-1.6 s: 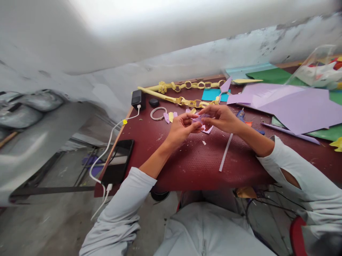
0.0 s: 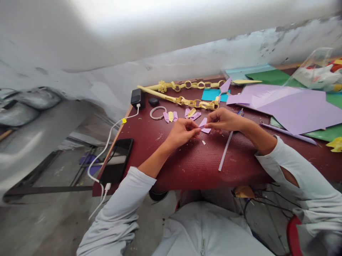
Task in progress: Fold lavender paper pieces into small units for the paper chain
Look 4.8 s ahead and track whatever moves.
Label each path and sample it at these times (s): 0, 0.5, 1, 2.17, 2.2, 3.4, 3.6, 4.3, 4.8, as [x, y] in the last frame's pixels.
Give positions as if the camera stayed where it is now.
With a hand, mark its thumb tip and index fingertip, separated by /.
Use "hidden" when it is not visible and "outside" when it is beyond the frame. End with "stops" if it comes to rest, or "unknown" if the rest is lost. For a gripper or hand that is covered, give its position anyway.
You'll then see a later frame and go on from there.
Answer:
narrow folded lavender paper unit: [203, 123] [202, 124] [200, 123] [189, 119] [185, 119] [171, 125] stops
small lavender paper square: [206, 130] [206, 130] [206, 130] [206, 130] [206, 130] [197, 122] [195, 122] [198, 118] [198, 119]
left hand: [205, 131]/[199, 132] [205, 132]/[199, 133] [202, 126]/[199, 123] [192, 124]/[188, 113] [189, 124]/[185, 112] [203, 124]/[200, 124] [199, 122]/[198, 124] [201, 121]/[198, 115] [201, 123]/[199, 116]
right hand: [203, 128]/[210, 130] [204, 130]/[212, 131] [206, 122]/[203, 118] [201, 123]/[201, 124] [202, 122]/[202, 122] [203, 126]/[198, 112] [203, 130]/[200, 122] [202, 120]/[204, 115] [203, 119]/[203, 115]

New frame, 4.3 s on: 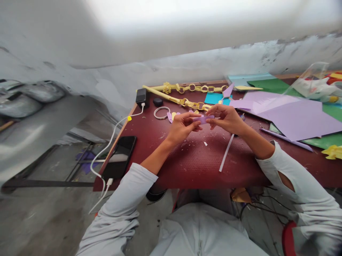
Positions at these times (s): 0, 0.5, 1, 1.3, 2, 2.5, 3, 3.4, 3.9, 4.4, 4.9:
small lavender paper square: [204, 119] [204, 120] [206, 120] [210, 123] [211, 123] [212, 126] [211, 125] [213, 123] [211, 126] [209, 118] [207, 121]
left hand: [205, 123]/[202, 117] [205, 124]/[203, 118] [205, 125]/[203, 118] [207, 129]/[207, 123] [207, 128]/[204, 122] [209, 129]/[208, 124] [207, 130]/[206, 123] [206, 129]/[205, 122] [206, 132]/[208, 123] [203, 121]/[200, 114] [204, 120]/[200, 117]
right hand: [206, 121]/[207, 117] [207, 121]/[206, 117] [206, 123]/[205, 117] [204, 130]/[204, 127] [210, 127]/[219, 127] [206, 132]/[206, 132] [208, 131]/[209, 131] [213, 128]/[218, 126] [211, 131]/[212, 130] [213, 123]/[218, 123] [209, 126]/[210, 126]

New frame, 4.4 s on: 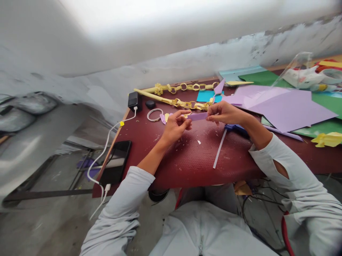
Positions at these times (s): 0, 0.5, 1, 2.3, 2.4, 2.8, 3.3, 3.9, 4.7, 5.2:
small lavender paper square: [198, 117] [198, 122] [201, 132] [204, 131] stops
left hand: [194, 120]/[192, 113] [196, 119]/[192, 116] [197, 130]/[196, 116] [199, 131]/[204, 130] [199, 131]/[204, 130] [200, 133]/[204, 131] [201, 135]/[205, 131] [202, 135]/[207, 130] [200, 137]/[205, 131] [202, 141]/[203, 129]
right hand: [205, 121]/[210, 120] [201, 124]/[202, 124] [202, 125]/[203, 128] [206, 128]/[204, 132] [206, 128]/[203, 133] [207, 131]/[204, 133] [207, 132]/[204, 134] [208, 132]/[206, 132] [210, 132]/[212, 133] [209, 137]/[205, 134]

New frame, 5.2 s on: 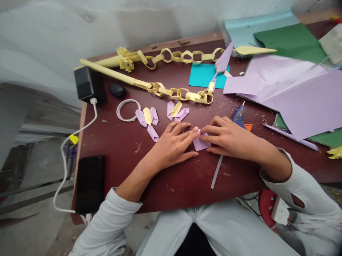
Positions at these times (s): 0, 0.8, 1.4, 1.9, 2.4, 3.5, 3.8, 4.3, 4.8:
small lavender paper square: [201, 141] [201, 141] [201, 141] [202, 141] [204, 141] [200, 138] [200, 138] [192, 137] [199, 140]
left hand: [197, 151]/[199, 133] [195, 153]/[198, 138] [194, 151]/[199, 140] [196, 149]/[199, 138] [196, 140]/[199, 136] [195, 139]/[198, 129] [193, 133]/[196, 128] [188, 128]/[191, 127] [194, 141]/[199, 140]
right hand: [207, 146]/[202, 139] [206, 144]/[204, 142] [206, 144]/[205, 142] [207, 145]/[200, 138] [207, 146]/[200, 135] [201, 139]/[200, 129] [202, 138]/[200, 130] [202, 142]/[191, 135] [206, 136]/[201, 139]

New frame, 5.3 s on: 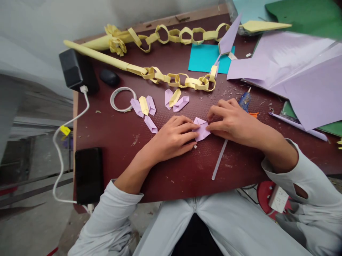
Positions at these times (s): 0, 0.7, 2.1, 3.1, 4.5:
left hand: [195, 141]/[200, 138] [200, 132]/[199, 133] [207, 165]/[202, 140] [207, 161]/[204, 138] [197, 146]/[198, 135]
right hand: [210, 128]/[209, 134] [208, 130]/[207, 133] [208, 129]/[210, 133] [206, 129]/[207, 131] [207, 124]/[204, 123]

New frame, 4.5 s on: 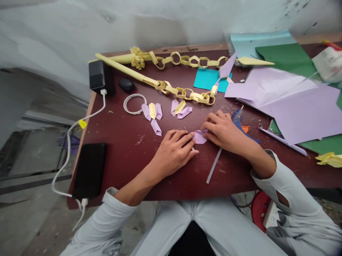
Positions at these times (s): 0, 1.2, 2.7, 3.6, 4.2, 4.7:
left hand: [195, 150]/[197, 141] [195, 134]/[197, 137] [194, 144]/[197, 139] [192, 143]/[199, 138] [193, 144]/[201, 141] [192, 148]/[200, 143]
right hand: [205, 132]/[203, 131] [207, 131]/[207, 136] [207, 138]/[204, 137] [206, 132]/[205, 137] [209, 132]/[206, 136] [208, 135]/[205, 139]

